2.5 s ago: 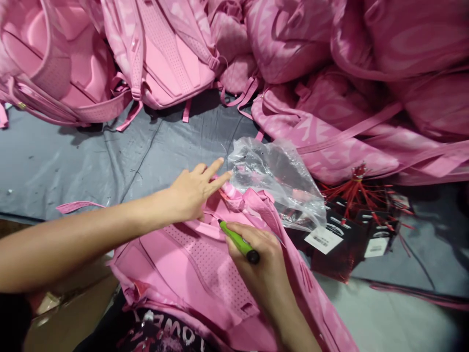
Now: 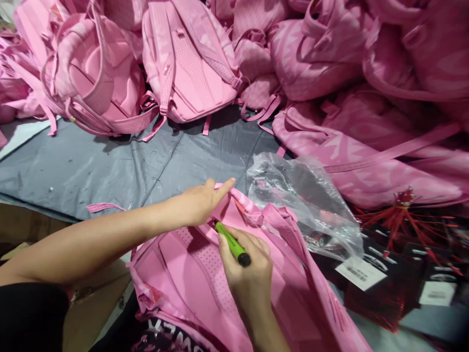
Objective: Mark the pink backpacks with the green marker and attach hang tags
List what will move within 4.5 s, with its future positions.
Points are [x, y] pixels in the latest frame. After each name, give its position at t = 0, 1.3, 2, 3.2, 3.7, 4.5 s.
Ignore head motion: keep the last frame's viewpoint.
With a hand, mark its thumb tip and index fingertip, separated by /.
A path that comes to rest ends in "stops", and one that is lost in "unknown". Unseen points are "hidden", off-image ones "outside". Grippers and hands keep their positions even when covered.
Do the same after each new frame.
green marker: [232, 242] [241, 249] hidden [299, 268] [219, 248] hidden
pink shark-print backpack: [227, 279] [225, 291] [221, 276] outside [194, 303] [200, 295]
left hand: [202, 206]/[232, 181] [202, 207]/[225, 180] [182, 219]/[204, 188] [187, 255]/[178, 222] [172, 240]/[165, 210] [169, 235]/[166, 208]
right hand: [221, 235]/[220, 227] [240, 245]/[233, 241] unknown

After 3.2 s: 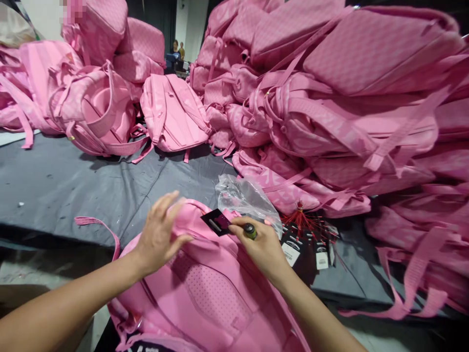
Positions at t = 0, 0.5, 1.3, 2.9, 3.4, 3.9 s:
green marker: [250, 231] [204, 243] hidden [169, 154] [179, 113] hidden
pink shark-print backpack: [202, 288] [191, 283] [194, 276] [77, 195] [64, 199] [50, 203]
left hand: [190, 237]/[188, 210] [170, 238]/[168, 212] [167, 235]/[166, 213] [88, 201]/[87, 195] unknown
right hand: [226, 228]/[224, 229] [208, 243]/[202, 247] [213, 244]/[211, 247] [162, 155]/[164, 152] [169, 115]/[172, 119] unknown

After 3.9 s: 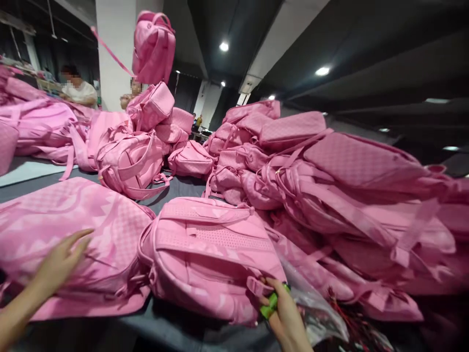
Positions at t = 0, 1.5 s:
pink shark-print backpack: [73, 244] [108, 198]
left hand: [94, 238]/[102, 230] [190, 177]/[188, 169]

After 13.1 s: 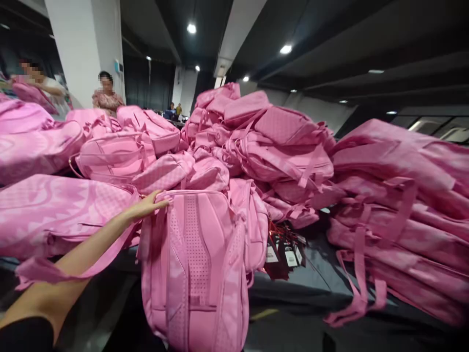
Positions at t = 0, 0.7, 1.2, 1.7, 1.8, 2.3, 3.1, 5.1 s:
green marker: hidden [241, 258] [245, 266] [256, 273] [258, 271] [247, 250] [243, 242] [275, 249]
pink shark-print backpack: [196, 269] [200, 261] [205, 255] [201, 253] [201, 250] [196, 246] [194, 240] [221, 261]
left hand: [174, 201]/[170, 193] [233, 237]/[231, 230] [230, 221]/[219, 213] [226, 243]/[223, 244] [224, 244]/[222, 246] [223, 244]/[222, 245] [222, 240]/[222, 243] [245, 241]/[226, 235]
right hand: [213, 307]/[211, 291] [234, 259]/[242, 245] [238, 264]/[244, 254] [246, 263]/[246, 258] [248, 260]/[245, 258] [234, 243]/[233, 245] [234, 237]/[233, 243] [245, 239]/[244, 220]

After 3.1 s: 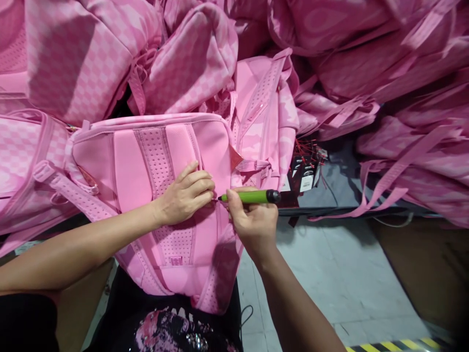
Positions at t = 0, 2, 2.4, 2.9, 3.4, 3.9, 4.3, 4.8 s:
green marker: [250, 197] hidden [220, 248] [220, 227] [207, 213] [209, 215] [205, 212] [194, 210]
pink shark-print backpack: [161, 203] [189, 326] [199, 280] [199, 243] [193, 238] [191, 235] [191, 231] [185, 231]
left hand: [211, 195]/[211, 197] [277, 295]/[206, 249] [176, 199]/[185, 159] [184, 199]/[198, 143] [186, 188]/[190, 149] [185, 188]/[189, 150] [181, 187]/[180, 150] [177, 181]/[178, 153]

